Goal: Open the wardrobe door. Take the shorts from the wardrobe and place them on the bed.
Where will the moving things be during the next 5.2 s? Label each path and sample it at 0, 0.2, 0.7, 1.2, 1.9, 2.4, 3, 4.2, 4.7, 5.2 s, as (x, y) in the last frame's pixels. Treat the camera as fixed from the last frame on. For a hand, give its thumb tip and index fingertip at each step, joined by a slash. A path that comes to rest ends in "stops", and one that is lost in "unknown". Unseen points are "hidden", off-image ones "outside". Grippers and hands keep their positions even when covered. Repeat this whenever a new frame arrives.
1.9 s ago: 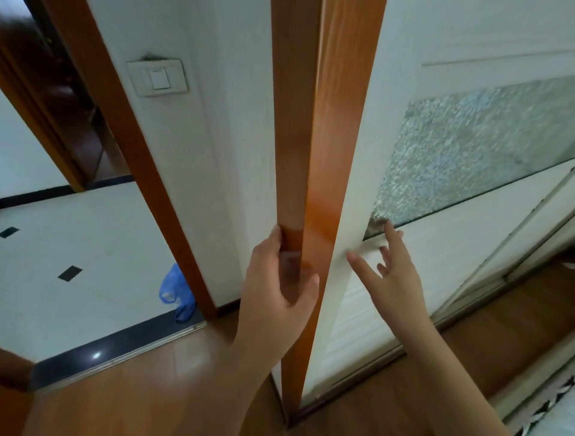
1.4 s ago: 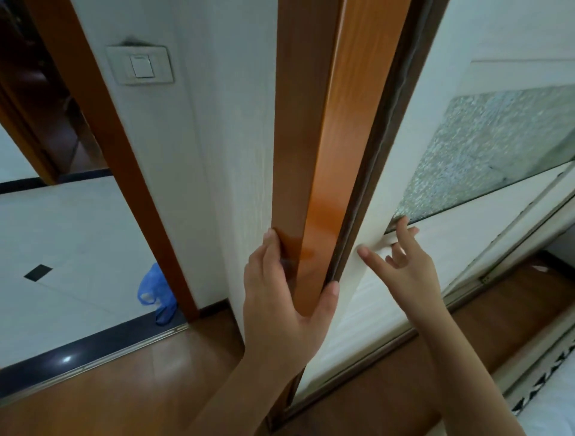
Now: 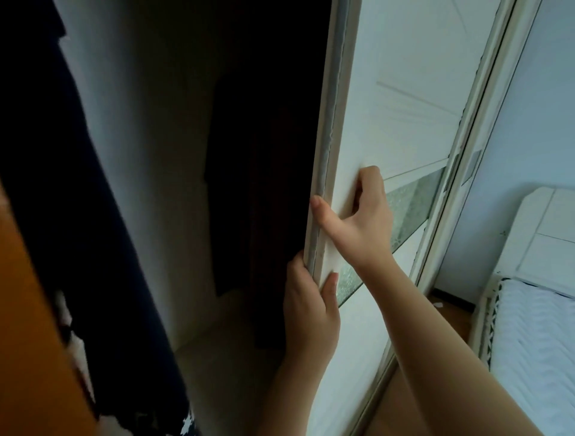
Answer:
white sliding wardrobe door with glass strip: (404, 211) (427, 197) (478, 158) (475, 155) (489, 151) (499, 204) stops
navy shorts on purple hanger: (76, 234) (76, 234) (76, 234) (76, 234) (76, 234) (76, 234) (76, 234) (113, 229) (129, 215) (160, 176)
left hand: (342, 273)/(306, 244) (361, 255)/(332, 241) (412, 221)/(384, 217) (420, 212)/(404, 203) (423, 210)/(406, 201) (374, 228)/(372, 225) (238, 164)/(206, 120) unknown
right hand: (313, 200)/(351, 197) (344, 187)/(373, 186) (395, 171)/(410, 171) (414, 164)/(428, 164) (418, 162)/(431, 161) (398, 210)/(397, 204) (251, 177)/(249, 168) outside outside (183, 21)/(178, 31)

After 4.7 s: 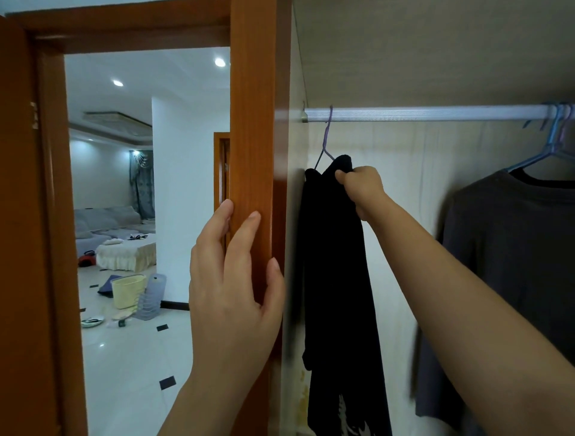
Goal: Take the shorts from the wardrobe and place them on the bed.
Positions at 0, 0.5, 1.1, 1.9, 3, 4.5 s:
navy shorts on purple hanger: (340, 297) (366, 276) (385, 265) outside hidden hidden
left hand: (273, 255)/(253, 207) (348, 300)/(363, 259) (347, 309)/(353, 274) (438, 417)/(426, 377) outside unknown
right hand: (337, 173)/(343, 183) (396, 183)/(390, 190) (425, 151)/(418, 161) outside unknown

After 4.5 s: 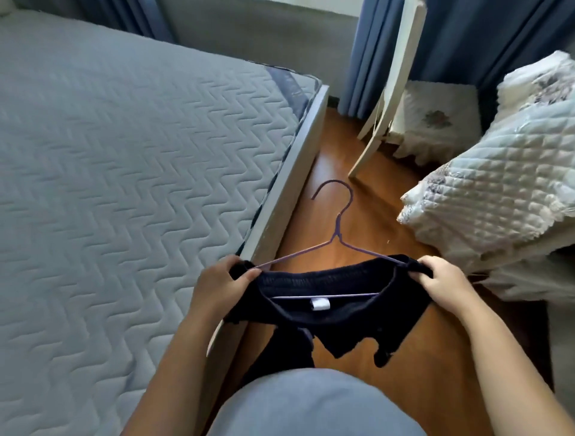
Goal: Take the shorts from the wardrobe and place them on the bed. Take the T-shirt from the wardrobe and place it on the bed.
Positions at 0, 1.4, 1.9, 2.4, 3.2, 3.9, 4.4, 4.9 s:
navy shorts on purple hanger: (328, 319) (313, 86) (303, 73) (280, 73) (270, 102) (271, 92) stops
left hand: (257, 266)/(248, 269) (283, 49)/(278, 60) (264, 42)/(262, 49) (224, 51)/(224, 57) (216, 89)/(212, 97) (256, 81)/(254, 89) (282, 80)/(286, 79) (356, 145)/(359, 138)
right hand: (411, 270)/(411, 272) (345, 24)/(345, 28) (311, 17)/(314, 20) (260, 26)/(261, 28) (250, 56)/(249, 58) (310, 46)/(310, 50) (313, 43)/(313, 48) (317, 64)/(317, 54)

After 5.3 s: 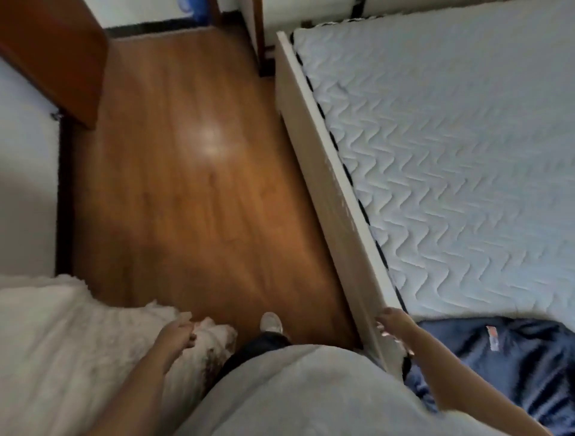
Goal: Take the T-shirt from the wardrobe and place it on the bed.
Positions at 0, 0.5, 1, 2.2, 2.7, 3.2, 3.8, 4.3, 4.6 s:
left hand: (190, 325)/(196, 326) (198, 265)/(204, 267) (208, 111)/(213, 117) outside outside outside outside outside outside
right hand: (378, 317)/(378, 323) (332, 214)/(333, 219) (327, 112)/(329, 121) outside outside outside outside outside outside

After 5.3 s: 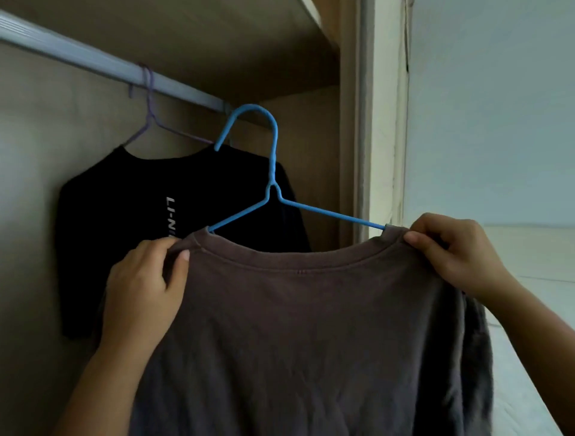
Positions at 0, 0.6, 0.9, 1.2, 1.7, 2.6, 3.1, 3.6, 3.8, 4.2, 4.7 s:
gray-brown T-shirt on blue hanger: (301, 360) outside outside outside hidden hidden hidden hidden hidden hidden hidden
left hand: (187, 250)/(178, 247) (401, 387)/(400, 387) outside outside unknown
right hand: (407, 237)/(411, 251) outside unknown

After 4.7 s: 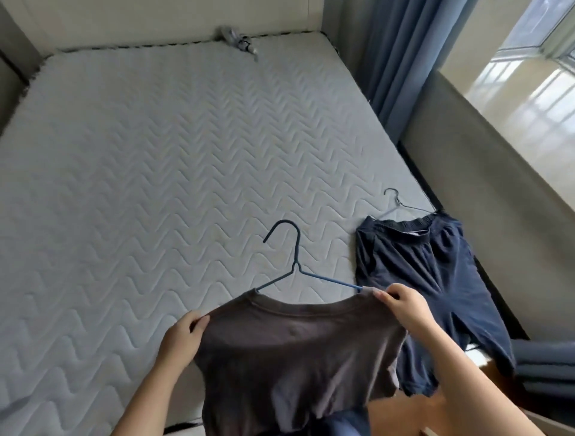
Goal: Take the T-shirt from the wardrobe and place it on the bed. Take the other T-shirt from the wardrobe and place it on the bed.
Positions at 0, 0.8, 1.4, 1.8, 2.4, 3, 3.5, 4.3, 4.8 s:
gray-brown T-shirt on blue hanger: (296, 364) (286, 255) (286, 253) (288, 257) (294, 298) (294, 298) (294, 298) hidden hidden
left hand: (208, 316)/(208, 325) (225, 206)/(222, 215) (231, 216)/(228, 222) (234, 222)/(224, 219) (252, 376)/(257, 373) outside unknown
right hand: (373, 290)/(383, 302) (326, 191)/(327, 194) (320, 203)/(322, 203) (329, 216)/(329, 206) (382, 360)/(386, 361) (415, 425)/(414, 434) outside outside outside

